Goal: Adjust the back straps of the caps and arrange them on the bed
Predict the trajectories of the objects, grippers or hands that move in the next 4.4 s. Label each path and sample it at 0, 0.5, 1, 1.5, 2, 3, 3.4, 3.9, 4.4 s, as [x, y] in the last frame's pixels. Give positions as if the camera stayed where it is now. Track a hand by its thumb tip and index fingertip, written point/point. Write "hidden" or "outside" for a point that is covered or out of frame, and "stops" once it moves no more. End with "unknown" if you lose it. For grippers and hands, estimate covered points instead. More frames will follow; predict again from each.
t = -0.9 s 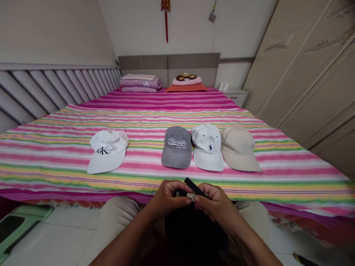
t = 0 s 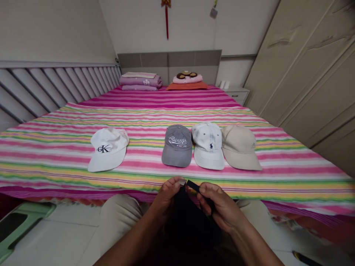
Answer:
dark navy baseball cap: [191, 223] [191, 225] [192, 226] [192, 227] [192, 228] [190, 230] stops
left hand: [181, 183]/[183, 180] [183, 186]/[184, 182] [186, 192]/[185, 185] [186, 194]/[184, 186] [186, 196]/[185, 188] [186, 196]/[185, 188] [187, 195]/[187, 188] stops
right hand: [199, 187]/[202, 197] [197, 189]/[200, 199] [195, 189]/[197, 198] [195, 190]/[198, 198] [192, 190]/[195, 198] [191, 189]/[193, 196] [193, 189]/[194, 196] [194, 191]/[196, 195] [197, 190]/[196, 191]

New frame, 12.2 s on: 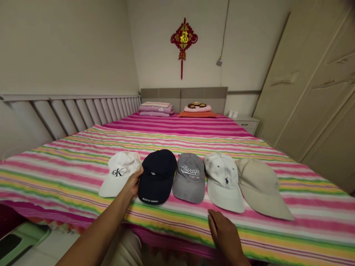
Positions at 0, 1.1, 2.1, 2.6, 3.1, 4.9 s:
white CK logo cap: [120, 172] [120, 172] [120, 170] [111, 164] [189, 215] [225, 260]
left hand: [146, 171]/[148, 166] [147, 163]/[150, 165] [120, 188]/[120, 190] [124, 214]/[118, 200] outside/[185, 255] [188, 206]/[201, 211]
right hand: [210, 217]/[208, 211] [211, 218]/[208, 211] [211, 219]/[208, 211] [209, 216]/[207, 211] outside/[196, 233] [255, 219]/[224, 220]

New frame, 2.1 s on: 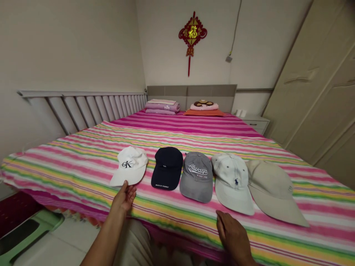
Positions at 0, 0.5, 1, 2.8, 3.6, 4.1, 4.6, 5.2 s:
white CK logo cap: [129, 166] [123, 160] [200, 213] [237, 260] [233, 260] outside outside outside
left hand: [129, 183]/[129, 184] [135, 208]/[129, 194] outside/[194, 251] [198, 204]/[211, 210] unknown
right hand: [219, 218]/[216, 211] [217, 216]/[215, 210] outside/[210, 232] [270, 222]/[235, 221] [273, 244]/[255, 239] outside/[255, 239] [273, 258]/[251, 237] [257, 235]/[252, 247]

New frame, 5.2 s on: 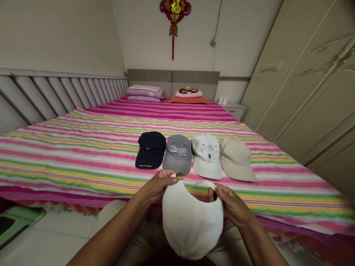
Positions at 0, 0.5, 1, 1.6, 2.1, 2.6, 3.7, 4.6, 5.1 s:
white CK logo cap: [192, 220] [190, 226] [191, 227] [192, 227] stops
left hand: [178, 181]/[176, 181] [185, 180]/[183, 182] [192, 185]/[191, 184] [190, 187]/[187, 180] [181, 179]/[182, 175] [183, 182]/[182, 177] [188, 190]/[185, 181] [188, 194]/[185, 185] [188, 194]/[185, 186]
right hand: [215, 187]/[211, 196] [202, 182]/[200, 187] [192, 183]/[195, 187] [192, 179]/[195, 187] [197, 175]/[202, 185] [196, 178]/[200, 186] [193, 184]/[196, 189] [190, 188]/[194, 192] [190, 190]/[195, 190]

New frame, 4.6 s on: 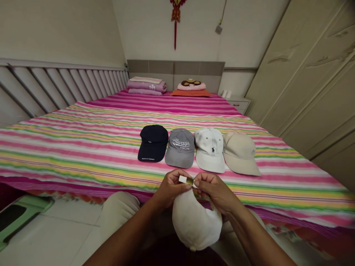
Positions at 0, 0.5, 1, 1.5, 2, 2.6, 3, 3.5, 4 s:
white CK logo cap: [196, 219] [197, 220] [197, 220] [198, 220] [196, 213] [201, 215] [202, 224] stops
left hand: [192, 186]/[188, 178] [192, 187]/[188, 178] [190, 187]/[188, 179] [188, 185]/[188, 181] [183, 178]/[187, 174] [190, 190]/[185, 181] [198, 194]/[194, 185] [199, 196]/[198, 186] [195, 187]/[195, 190]
right hand: [194, 181]/[198, 185] [194, 182]/[199, 183] [194, 182]/[197, 182] [196, 177]/[196, 185] [207, 179]/[209, 186] [208, 180]/[212, 186] [202, 188]/[205, 195] [197, 186]/[206, 192] [196, 187]/[205, 194]

